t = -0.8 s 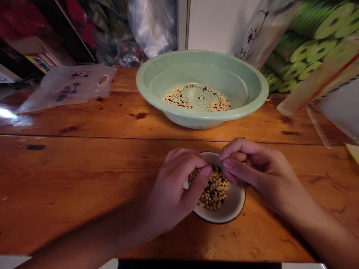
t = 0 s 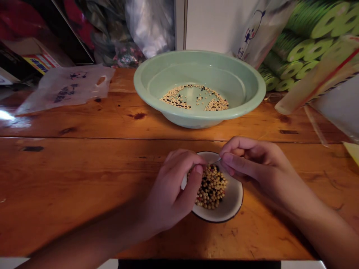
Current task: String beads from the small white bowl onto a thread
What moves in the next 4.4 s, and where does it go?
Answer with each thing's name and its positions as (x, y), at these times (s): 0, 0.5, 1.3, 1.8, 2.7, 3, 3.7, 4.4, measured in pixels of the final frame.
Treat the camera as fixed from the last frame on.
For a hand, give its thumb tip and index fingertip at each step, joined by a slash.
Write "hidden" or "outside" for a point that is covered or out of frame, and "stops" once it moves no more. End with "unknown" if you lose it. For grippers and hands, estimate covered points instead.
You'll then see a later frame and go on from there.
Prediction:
thin needle with thread: (214, 163) (207, 161) (211, 164) (212, 165) (209, 162) (209, 163) (212, 166) (222, 141)
small cream bead: hidden hidden (226, 155) (228, 155) (223, 157) (215, 161) hidden hidden
left hand: (200, 167)/(209, 171) (198, 164)/(202, 171) (203, 170)/(206, 177) (204, 171)/(208, 179) (201, 168)/(204, 178) (203, 168)/(206, 177) (205, 171)/(209, 179) (178, 144)/(187, 149)
right hand: (220, 156)/(223, 163) (231, 158)/(220, 149) (225, 152)/(221, 155) (229, 154)/(228, 153) (224, 154)/(220, 156) (219, 153)/(218, 157) (225, 148)/(221, 147) (228, 140)/(225, 145)

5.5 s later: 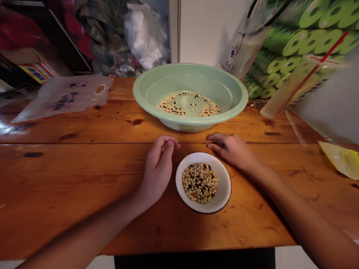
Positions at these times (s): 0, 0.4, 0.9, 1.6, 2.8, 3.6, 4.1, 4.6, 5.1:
thin needle with thread: hidden hidden hidden hidden hidden (206, 158) (196, 155) stops
left hand: (172, 141)/(178, 146) (173, 143)/(179, 147) (174, 144)/(180, 148) (175, 144)/(181, 149) (176, 144)/(182, 149) (198, 166)/(201, 167) (195, 160)/(195, 164) (193, 161)/(194, 164) (193, 159)/(193, 162)
right hand: (210, 146)/(206, 141) (210, 147)/(208, 145) (212, 146)/(208, 148) (217, 137)/(219, 148) (217, 148)/(221, 148) (210, 152)/(214, 159) (219, 141)/(213, 146) (221, 135)/(223, 147) (219, 152)/(223, 148)

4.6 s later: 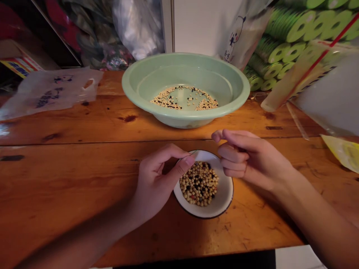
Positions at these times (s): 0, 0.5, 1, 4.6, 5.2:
right hand: (222, 131)/(225, 144) (221, 151)/(226, 146) (218, 153)/(231, 150) (221, 126)/(231, 147) (221, 126)/(233, 145)

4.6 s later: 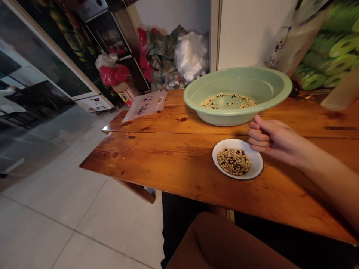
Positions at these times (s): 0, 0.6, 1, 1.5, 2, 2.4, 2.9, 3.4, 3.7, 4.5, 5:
small cream bead: hidden hidden hidden hidden (244, 131) (242, 132) (242, 131) (242, 131) (242, 130) (238, 134) (234, 140)
right hand: (252, 117)/(259, 131) (252, 117)/(261, 129) (256, 135)/(259, 124) (248, 127)/(247, 134) (242, 131)/(241, 133) (241, 134)/(239, 132) (241, 134)/(240, 132) (241, 133)/(240, 130) (242, 133)/(240, 131) (238, 132)/(241, 136) (238, 133)/(242, 139)

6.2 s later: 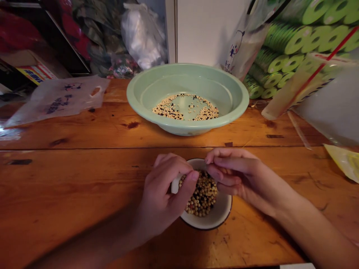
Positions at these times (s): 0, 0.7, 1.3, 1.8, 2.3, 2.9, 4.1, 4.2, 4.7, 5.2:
small cream bead: hidden (212, 160) (211, 162) (209, 165) (202, 171) hidden hidden hidden hidden hidden
right hand: (212, 160)/(210, 165) (212, 162)/(208, 160) (211, 164)/(208, 161) (204, 172)/(203, 163) (205, 167)/(207, 170) (217, 149)/(209, 152) (221, 138)/(217, 134) (219, 135)/(217, 142) (211, 161)/(206, 159) (210, 163)/(206, 160)

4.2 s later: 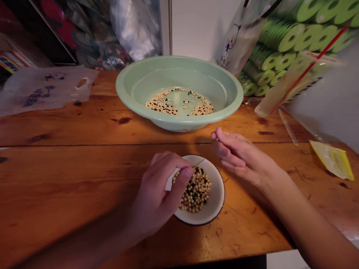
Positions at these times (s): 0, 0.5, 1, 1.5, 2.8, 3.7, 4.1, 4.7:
small cream bead: hidden (204, 155) (205, 156) (204, 158) (201, 165) hidden hidden hidden
left hand: (187, 170)/(191, 177) (187, 169)/(189, 178) (188, 171)/(192, 179) (189, 171)/(192, 182) (190, 174)/(195, 183) (193, 177)/(192, 185) (166, 163)/(171, 170) (141, 123)/(148, 130)
right hand: (213, 131)/(211, 138) (204, 157)/(199, 155) (204, 159)/(199, 156) (205, 161)/(200, 158) (201, 163)/(201, 163) (210, 144)/(216, 159) (214, 147)/(212, 147) (212, 148)/(211, 145)

